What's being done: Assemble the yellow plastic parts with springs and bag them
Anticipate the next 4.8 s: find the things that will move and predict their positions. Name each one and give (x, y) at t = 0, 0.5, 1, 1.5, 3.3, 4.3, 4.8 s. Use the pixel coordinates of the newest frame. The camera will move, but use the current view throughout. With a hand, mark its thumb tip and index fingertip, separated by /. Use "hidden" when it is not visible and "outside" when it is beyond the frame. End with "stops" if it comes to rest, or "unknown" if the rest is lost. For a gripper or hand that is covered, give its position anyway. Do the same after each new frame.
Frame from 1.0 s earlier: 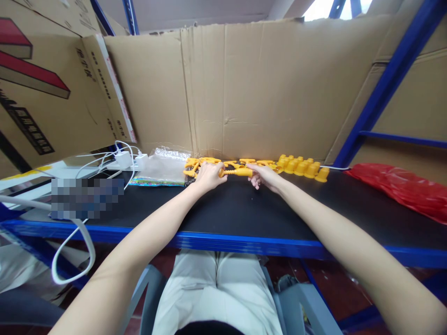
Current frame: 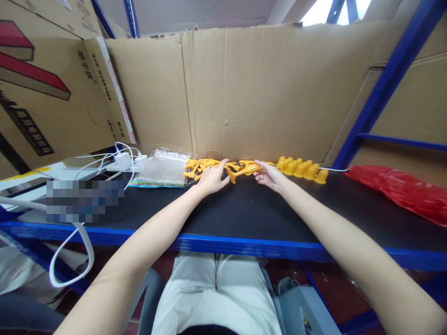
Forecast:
yellow T-handle plunger assembly: (246, 170) (280, 154) (278, 166) (276, 167) (273, 169) hidden hidden
yellow plastic barrel: (321, 177) (321, 177) (321, 177) (321, 177) hidden (263, 179) (262, 179)
left hand: (229, 178)/(229, 160) (228, 179)/(231, 168) (228, 180)/(231, 173) (229, 181)/(232, 175) (217, 181)/(221, 178) (217, 173)/(217, 172) (209, 160)/(215, 154)
right hand: (256, 162)/(254, 167) (277, 160)/(283, 155) (274, 166)/(278, 163) (273, 167)/(275, 162) unknown

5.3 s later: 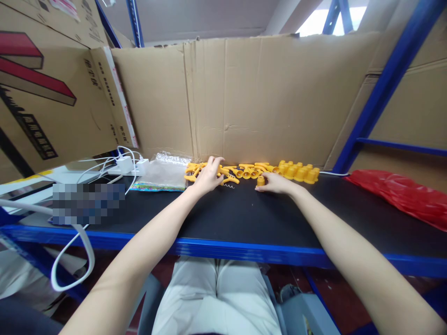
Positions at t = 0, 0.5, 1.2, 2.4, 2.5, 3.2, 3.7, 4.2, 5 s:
yellow plastic barrel: (261, 183) (252, 178) (252, 177) (245, 176) (245, 176) (245, 178) stops
left hand: (221, 174)/(225, 162) (224, 177)/(223, 167) (224, 175)/(222, 171) (227, 179)/(224, 175) (226, 179)/(224, 175) (227, 180)/(225, 176) (223, 181)/(223, 178) (226, 181)/(226, 175) (228, 181)/(229, 175)
right hand: (257, 189)/(261, 184) (251, 183)/(247, 179) (252, 181)/(250, 176) (247, 172)/(248, 178) (247, 171)/(248, 177) (247, 173)/(250, 182) (243, 182)/(241, 170) (244, 186)/(246, 186) (247, 183)/(248, 182)

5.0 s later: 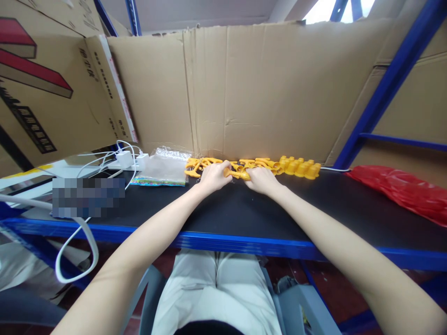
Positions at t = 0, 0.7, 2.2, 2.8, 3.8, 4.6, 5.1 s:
yellow plastic barrel: (244, 175) (246, 173) (247, 174) (241, 172) (262, 159) (264, 162) (264, 162)
yellow T-shaped handle: (230, 172) (229, 172) (230, 172) (227, 171) (256, 149) (255, 157) (255, 157)
left hand: (229, 176)/(230, 170) (230, 176)/(226, 169) (228, 176)/(226, 168) (225, 177)/(224, 165) (225, 179)/(226, 171) (221, 180)/(224, 178) (216, 169)/(219, 168)
right hand: (247, 178)/(248, 177) (243, 178)/(241, 172) (241, 177)/(244, 180) (242, 178)/(239, 171) (258, 160)/(263, 159) (301, 154)/(308, 146) (312, 172)/(321, 168)

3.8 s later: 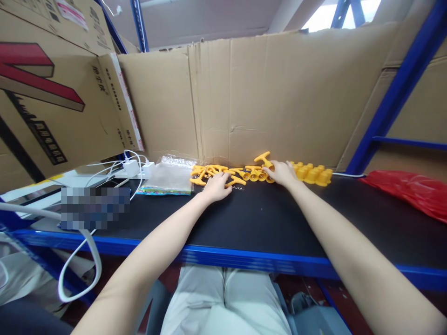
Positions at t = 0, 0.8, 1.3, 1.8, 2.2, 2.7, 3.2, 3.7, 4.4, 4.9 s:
yellow plastic barrel: (327, 178) (327, 179) (327, 179) (295, 185) (264, 190) (261, 182) (259, 183) (251, 181) stops
left hand: (231, 187)/(232, 178) (227, 188)/(230, 186) (222, 177)/(225, 176) (221, 176)/(227, 174) (226, 177)/(227, 176) (228, 183)/(227, 178) stops
right hand: (264, 167)/(270, 165) (310, 160)/(317, 151) (323, 179)/(332, 175) unknown

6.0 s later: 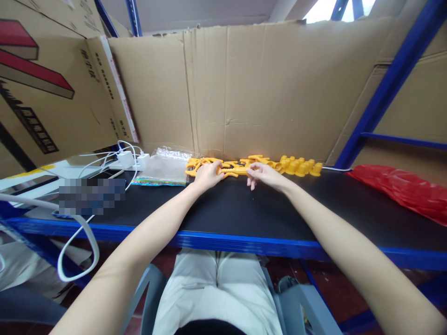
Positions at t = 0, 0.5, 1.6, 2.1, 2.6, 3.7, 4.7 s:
yellow plastic barrel: (243, 171) (244, 172) (244, 172) (244, 171) (258, 153) (262, 163) (261, 162)
yellow T-shaped handle: (225, 170) (226, 171) (226, 172) (226, 172) (237, 147) (256, 155) (256, 154)
left hand: (224, 173)/(222, 168) (224, 174)/(223, 170) (225, 176)/(223, 169) (223, 175)/(223, 169) (225, 172)/(222, 153) (226, 183)/(227, 181) (218, 182)/(228, 180)
right hand: (245, 169)/(246, 171) (243, 176)/(244, 171) (245, 177)/(244, 170) (246, 177)/(247, 171) (259, 161)/(264, 152) (267, 166)/(259, 160) (310, 173)/(310, 168)

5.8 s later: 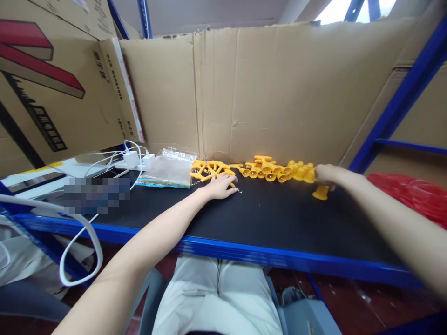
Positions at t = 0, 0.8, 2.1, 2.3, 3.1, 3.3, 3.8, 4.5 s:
yellow plastic barrel: (321, 191) (259, 187) (258, 178) (258, 178) (252, 178) stops
left hand: (236, 189)/(237, 184) (220, 175)/(224, 173) (226, 177)/(225, 174) (225, 177)/(225, 174) (229, 179)/(230, 175) stops
right hand: (318, 182)/(317, 184) (257, 181)/(256, 181) (259, 183)/(258, 178) (259, 184)/(258, 179) (251, 183)/(246, 175) (251, 182)/(245, 174) (252, 183)/(248, 169) (252, 178)/(255, 176)

